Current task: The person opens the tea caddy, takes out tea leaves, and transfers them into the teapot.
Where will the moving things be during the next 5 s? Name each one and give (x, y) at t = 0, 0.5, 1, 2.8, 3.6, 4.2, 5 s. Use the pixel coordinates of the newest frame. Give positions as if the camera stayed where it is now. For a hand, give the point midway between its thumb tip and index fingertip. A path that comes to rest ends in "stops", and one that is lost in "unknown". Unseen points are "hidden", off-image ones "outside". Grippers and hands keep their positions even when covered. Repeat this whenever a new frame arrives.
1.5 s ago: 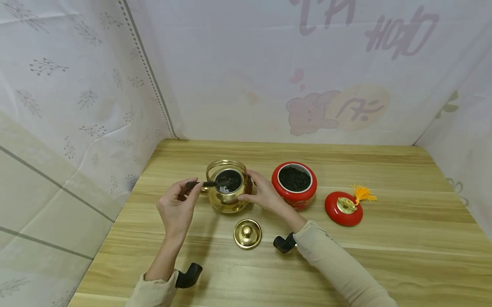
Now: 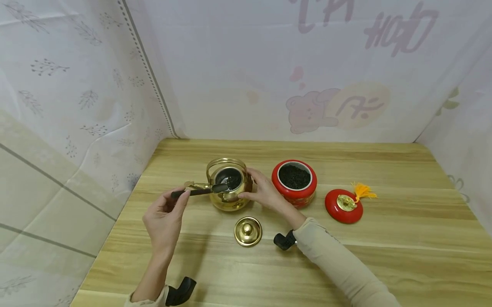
dark wooden tea scoop: (200, 192) (178, 210) (178, 213) (189, 223) stops
gold teapot lid: (248, 231) (248, 231) (248, 231) (248, 231) (248, 231) (246, 229) (224, 178)
left hand: (178, 192) (156, 213) (158, 217) (177, 233) (240, 231) (237, 230) (212, 176)

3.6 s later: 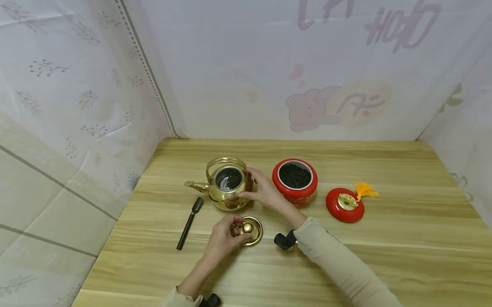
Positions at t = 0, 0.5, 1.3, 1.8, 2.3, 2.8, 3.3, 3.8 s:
gold teapot lid: (248, 230) (247, 229) (224, 178) (228, 178) stops
left hand: (241, 231) (237, 230) (212, 176) (217, 174) (221, 173) (221, 174) (221, 174) (216, 179)

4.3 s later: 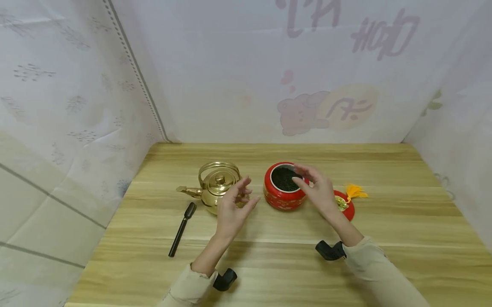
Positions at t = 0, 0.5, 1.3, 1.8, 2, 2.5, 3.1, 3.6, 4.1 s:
red tea caddy lid with yellow tassel: (339, 206) (339, 206) (335, 205) (335, 205) (333, 200) (303, 172) (284, 174) stops
left hand: (248, 188) (266, 184) stops
right hand: (288, 174) (327, 191) (333, 204) (334, 204) (332, 197) (305, 170) (283, 171) stops

